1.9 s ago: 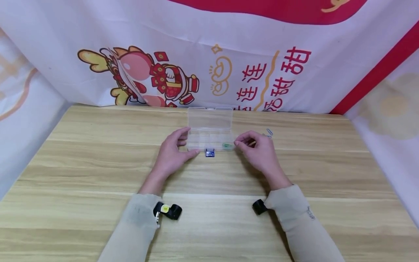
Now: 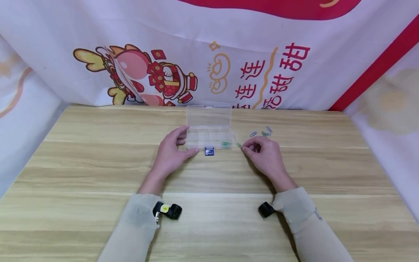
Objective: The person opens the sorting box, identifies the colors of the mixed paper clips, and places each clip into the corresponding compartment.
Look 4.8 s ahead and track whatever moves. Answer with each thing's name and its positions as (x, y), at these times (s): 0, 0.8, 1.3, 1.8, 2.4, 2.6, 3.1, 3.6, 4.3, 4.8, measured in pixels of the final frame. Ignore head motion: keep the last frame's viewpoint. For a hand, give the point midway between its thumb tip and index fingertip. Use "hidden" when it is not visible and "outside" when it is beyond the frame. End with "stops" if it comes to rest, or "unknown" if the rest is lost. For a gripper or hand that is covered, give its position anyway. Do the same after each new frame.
green paper clip: (240, 146) (239, 147) (239, 146) (239, 148) (243, 142) (245, 139) (240, 138) (230, 140) (227, 143) (227, 143)
right hand: (240, 147) (240, 148) (240, 147) (241, 149) (244, 142) (245, 139) (240, 139) (230, 141) stops

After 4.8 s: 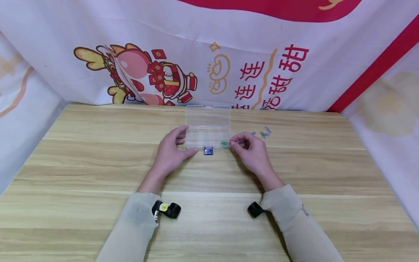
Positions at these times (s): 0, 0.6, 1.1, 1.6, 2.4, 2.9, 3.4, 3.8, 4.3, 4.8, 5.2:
right hand: (228, 141) (228, 142) (228, 143) (228, 143) (228, 143) (234, 141) (261, 137) (258, 141) stops

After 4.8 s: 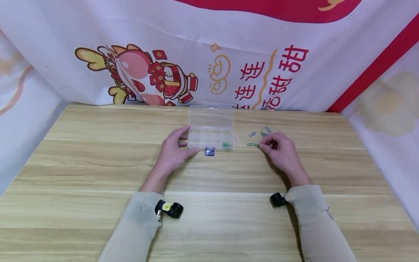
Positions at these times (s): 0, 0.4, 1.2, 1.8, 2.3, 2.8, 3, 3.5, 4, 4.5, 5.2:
green paper clip: (258, 146) (257, 142) (233, 142) (229, 141) (228, 144) (228, 144) (227, 144) (227, 144) hidden hidden hidden
right hand: (258, 144) (259, 141) (236, 141) (231, 140) (230, 143) (230, 143) (229, 143) (242, 136) (273, 129) stops

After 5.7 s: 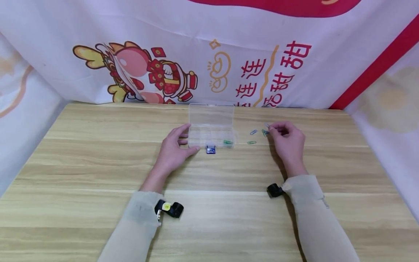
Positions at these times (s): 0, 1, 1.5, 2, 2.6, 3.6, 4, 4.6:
blue paper clip: (268, 126) (228, 128) (228, 130) (229, 134) stops
right hand: (268, 126) (229, 129) (229, 129) (231, 130) (265, 122) (269, 127) (268, 131) (268, 132)

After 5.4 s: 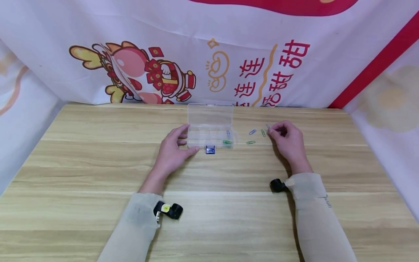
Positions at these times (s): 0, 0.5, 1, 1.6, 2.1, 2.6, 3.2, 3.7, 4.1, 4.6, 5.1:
blue paper clip: (268, 127) (268, 128) (266, 126) (234, 131) (230, 131) (229, 134) stops
right hand: (268, 128) (267, 127) (265, 126) (235, 129) (230, 130) (229, 130) (249, 125) (265, 124) (256, 128) (252, 133) (252, 134)

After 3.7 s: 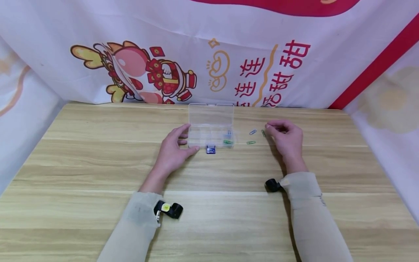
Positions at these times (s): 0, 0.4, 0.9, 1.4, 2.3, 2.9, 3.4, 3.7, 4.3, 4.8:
blue paper clip: (253, 132) (253, 132) (252, 133) (252, 133) (252, 133) (254, 125) (245, 125) (232, 128) (230, 131) (229, 132)
right hand: (265, 124) (257, 128) (252, 133) (253, 134) (253, 134) (252, 125) (245, 126) (234, 128) (230, 130) (230, 131)

